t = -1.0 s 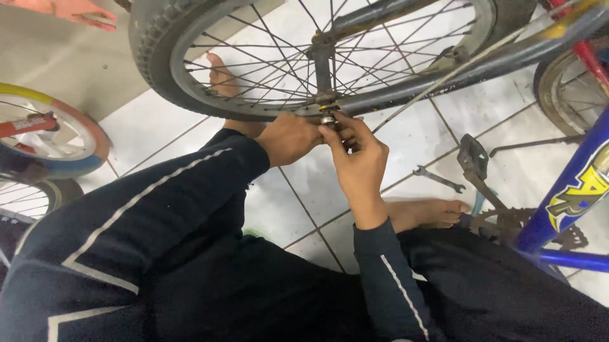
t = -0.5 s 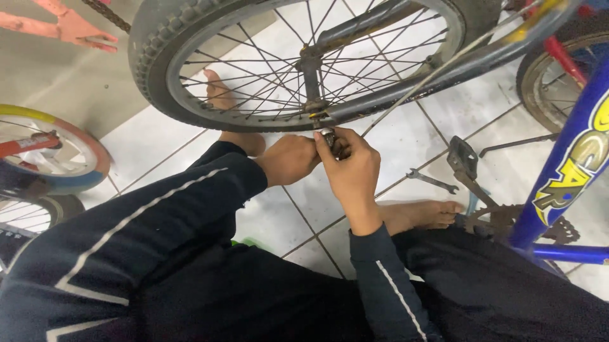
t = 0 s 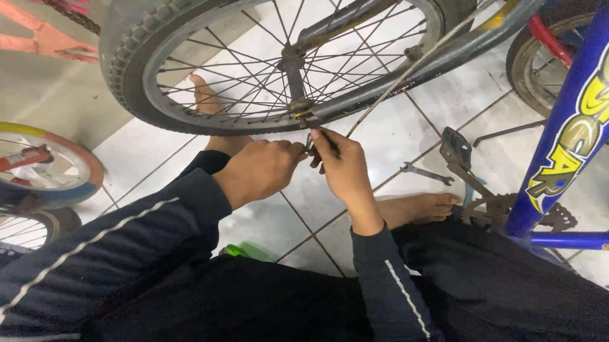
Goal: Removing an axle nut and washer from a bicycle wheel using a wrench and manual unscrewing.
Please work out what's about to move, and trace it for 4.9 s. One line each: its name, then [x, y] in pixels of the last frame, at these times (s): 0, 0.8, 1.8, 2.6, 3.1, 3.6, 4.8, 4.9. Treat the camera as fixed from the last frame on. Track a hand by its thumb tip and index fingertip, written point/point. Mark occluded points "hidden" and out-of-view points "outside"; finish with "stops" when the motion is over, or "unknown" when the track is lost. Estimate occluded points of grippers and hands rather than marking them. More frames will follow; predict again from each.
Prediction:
offset ring wrench: [307, 149] [302, 138] [296, 137] [303, 135] [306, 135] [310, 145] [288, 138] [291, 140]
left hand: [296, 156]/[296, 154] [284, 151]/[275, 160] [284, 141]/[285, 140] [299, 158]/[290, 159] [313, 166]/[311, 163] [306, 161]/[299, 169] [273, 144]/[265, 153] [280, 142]/[272, 148]
right hand: [317, 135]/[314, 134] [310, 128]/[305, 128] [308, 127]/[302, 130] [300, 131]/[311, 125] [293, 133]/[310, 124] [311, 136]/[318, 134] [311, 124]/[295, 132] [312, 125]/[298, 134]

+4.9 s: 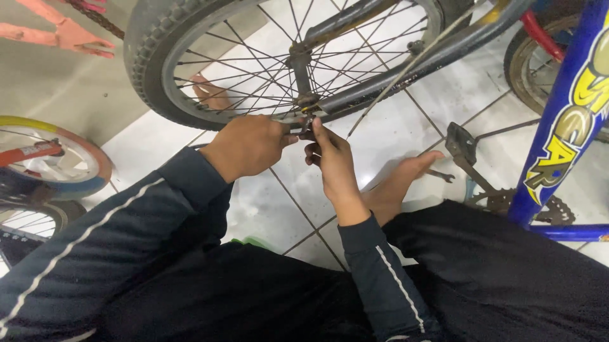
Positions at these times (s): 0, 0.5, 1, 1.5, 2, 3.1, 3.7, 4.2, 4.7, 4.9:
offset ring wrench: [296, 134] [297, 137] [308, 127] [312, 137] [313, 139] [302, 137] [309, 123] [323, 134] [300, 141] [299, 139]
left hand: [285, 135]/[277, 141] [299, 140]/[298, 139] [314, 145]/[312, 155] [312, 148]/[307, 159] [308, 146]/[303, 149] [290, 140]/[288, 140] [303, 143]/[298, 150] [330, 142]/[321, 153] [285, 151]/[276, 152] [287, 148]/[274, 157]
right hand: [316, 119]/[302, 128] [311, 123]/[314, 126] [300, 121]/[315, 121] [300, 124]/[314, 127] [316, 119]/[319, 126] [315, 121]/[311, 132] [305, 122]/[318, 116] [322, 125]/[331, 127] [315, 128]/[311, 133] [316, 127]/[311, 131]

